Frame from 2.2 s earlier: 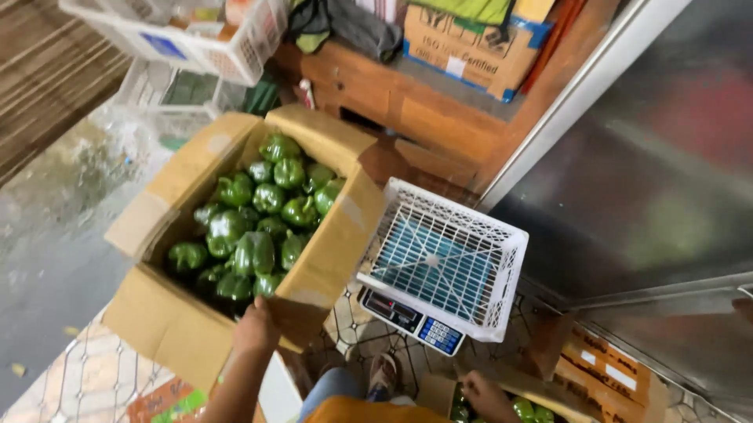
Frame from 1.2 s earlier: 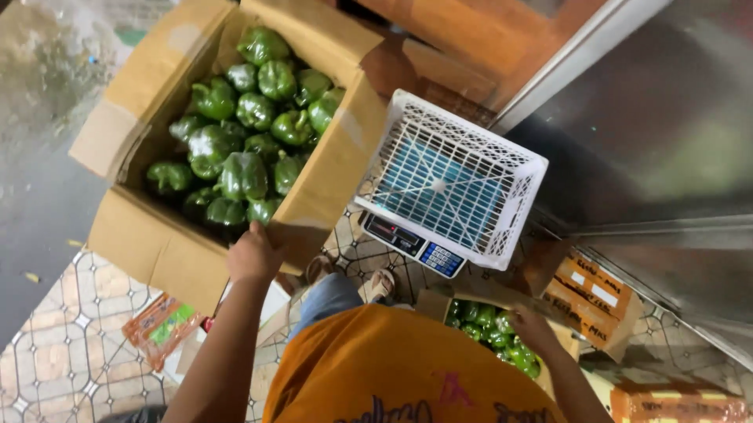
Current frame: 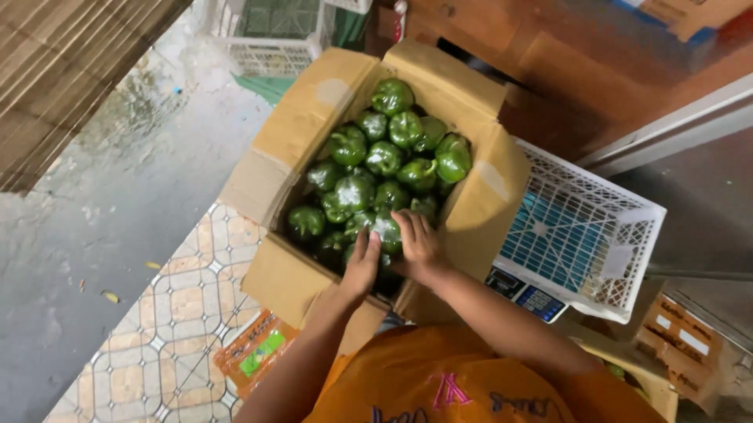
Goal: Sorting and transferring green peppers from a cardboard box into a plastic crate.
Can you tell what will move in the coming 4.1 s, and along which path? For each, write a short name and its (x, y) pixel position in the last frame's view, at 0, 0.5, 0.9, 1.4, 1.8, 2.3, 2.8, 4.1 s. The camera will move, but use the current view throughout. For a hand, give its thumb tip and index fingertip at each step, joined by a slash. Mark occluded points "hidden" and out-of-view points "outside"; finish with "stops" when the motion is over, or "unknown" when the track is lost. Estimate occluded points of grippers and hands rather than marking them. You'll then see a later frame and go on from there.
wrapped green bell pepper: (386, 231) (486, 206) (529, 220) (607, 195) (605, 204) (630, 202) (553, 252) hidden
wrapped green bell pepper: (353, 192) (353, 192) (353, 192) (353, 192) (353, 192) (353, 192) (353, 192) (480, 203)
left hand: (376, 231)/(362, 231) (450, 185)/(503, 188) (556, 263)/(514, 178) (497, 223)/(498, 206) (514, 241)/(518, 231) (492, 242)/(495, 229) (397, 290)/(385, 281) (495, 254)/(461, 160)
right hand: (395, 260)/(395, 215) (497, 252)/(543, 197) (575, 256)/(542, 197) (693, 178)/(572, 187) (676, 189)/(578, 201) (700, 207)/(643, 180) (543, 257)/(573, 248) (504, 253)/(522, 162)

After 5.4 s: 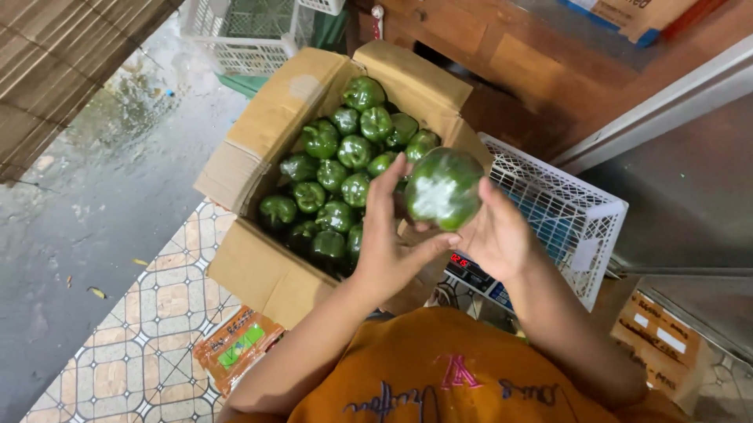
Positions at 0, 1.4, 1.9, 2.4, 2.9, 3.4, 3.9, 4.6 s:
wrapped green bell pepper: (444, 188) (494, 217) (496, 224) (502, 222) stops
wrapped green bell pepper: (386, 207) (386, 207) (386, 207) (383, 192) (468, 162) (463, 181) (482, 190) (491, 186)
left hand: (453, 239)/(393, 153) (343, 271)/(327, 248) (384, 220)/(397, 199) (387, 216)/(383, 188) (466, 220)/(406, 137) (466, 231)/(435, 157) (471, 227)/(454, 174) (481, 250)/(457, 168)
right hand: (478, 172)/(436, 162) (483, 225)/(509, 206) (494, 235)/(510, 222) (494, 262)/(502, 244) (445, 206)/(478, 137) (486, 208)/(465, 154) (473, 250)/(490, 165) (487, 243)/(490, 175)

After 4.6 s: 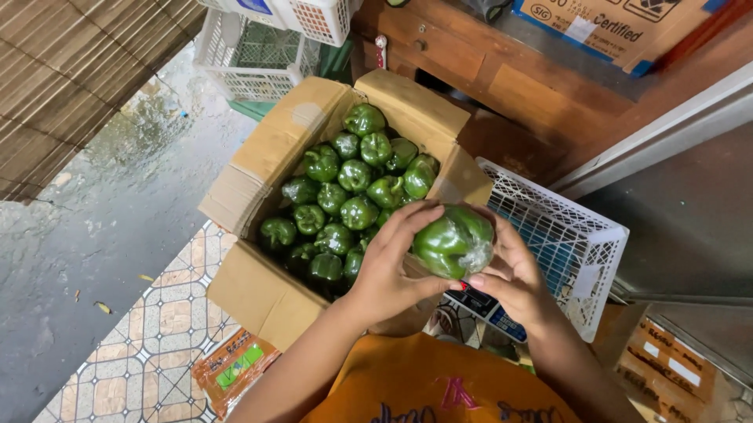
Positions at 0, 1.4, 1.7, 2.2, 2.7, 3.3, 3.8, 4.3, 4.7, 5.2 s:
wrapped green bell pepper: (453, 241) (419, 283) (403, 311) (482, 284) (539, 278) (583, 255) stops
wrapped green bell pepper: (354, 264) (354, 264) (354, 264) (354, 264) (354, 264) (364, 253) (371, 241) (381, 224) (480, 221) (486, 224)
left hand: (463, 288)/(439, 208) (433, 261)/(427, 193) (430, 262)/(429, 194) (420, 299)/(425, 255) (420, 313)/(428, 296) (363, 274)/(363, 259) unknown
right hand: (472, 279)/(476, 211) (472, 278)/(493, 220) (472, 281)/(492, 223) (447, 280)/(436, 259) (542, 258)/(549, 268) (547, 287)/(559, 288) unknown

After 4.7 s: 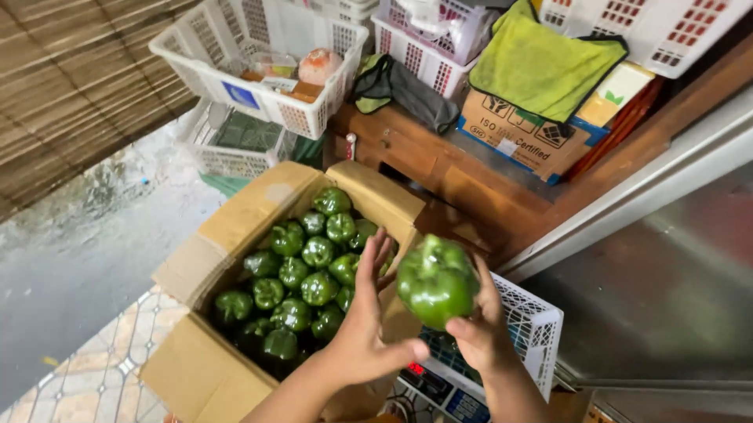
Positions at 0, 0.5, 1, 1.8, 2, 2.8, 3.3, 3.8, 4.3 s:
wrapped green bell pepper: (437, 282) (441, 284) (433, 282) (442, 286) (448, 292) (452, 273) (518, 278) (476, 326) (491, 320)
left hand: (430, 350)/(380, 239) (437, 326)/(416, 251) (416, 304)/(410, 253) (453, 333)/(411, 255) (460, 348)/(419, 259) (434, 309)/(423, 263) (378, 323)/(374, 290) (301, 375)/(295, 356) (325, 303)/(321, 272)
right hand: (448, 323)/(450, 246) (433, 336)/(471, 259) (469, 315)/(469, 258) (460, 316)/(465, 258) (466, 327)/(472, 262) (466, 270)/(427, 270) (526, 274)/(507, 279) (467, 334)/(494, 324) (484, 400)/(496, 378)

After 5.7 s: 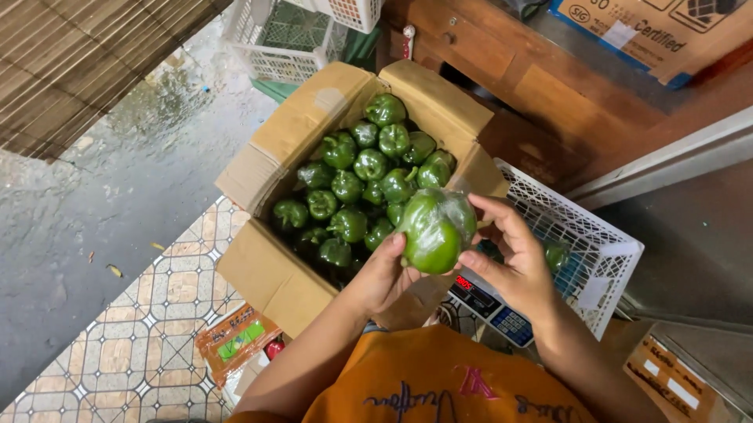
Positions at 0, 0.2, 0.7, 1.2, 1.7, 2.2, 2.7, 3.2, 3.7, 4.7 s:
wrapped green bell pepper: (435, 230) (451, 226) (554, 237) (591, 294) (597, 264) stops
wrapped green bell pepper: (335, 253) (335, 253) (335, 253) (335, 253) (330, 244) (362, 215) (480, 219) (513, 245) (498, 251) (570, 298)
left hand: (407, 233)/(440, 217) (438, 259)/(430, 199) (478, 281)/(483, 202) (350, 240)/(341, 218) (351, 267)/(336, 239) (375, 230)/(348, 202) (464, 231)/(450, 187) (504, 296)/(468, 197) (471, 234)/(473, 254) (363, 262)/(351, 233)
right hand: (462, 257)/(474, 196) (478, 258)/(488, 203) (473, 289)/(493, 213) (563, 288)/(579, 304) (535, 300)/(547, 294) (531, 296)/(541, 282) (491, 269)/(511, 200) (492, 289)/(527, 212) (485, 297)/(513, 222) (546, 297)/(568, 298)

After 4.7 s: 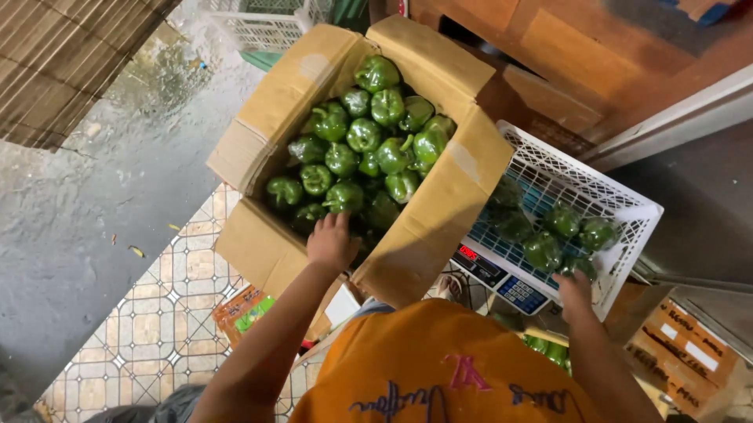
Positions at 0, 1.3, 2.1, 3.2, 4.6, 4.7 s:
wrapped green bell pepper: (344, 197) (453, 228) (466, 234) (496, 235) (545, 190) (545, 190)
left hand: (360, 243)/(347, 214) (386, 211)/(460, 268) (475, 289)/(453, 185) (442, 283)/(431, 241) (312, 208)/(313, 209) (317, 210)/(314, 210)
right hand: (552, 271)/(576, 271) (454, 266)/(471, 188) (476, 279)/(500, 213) (491, 246)/(512, 229) (524, 305)/(542, 283) (523, 307)/(540, 283)

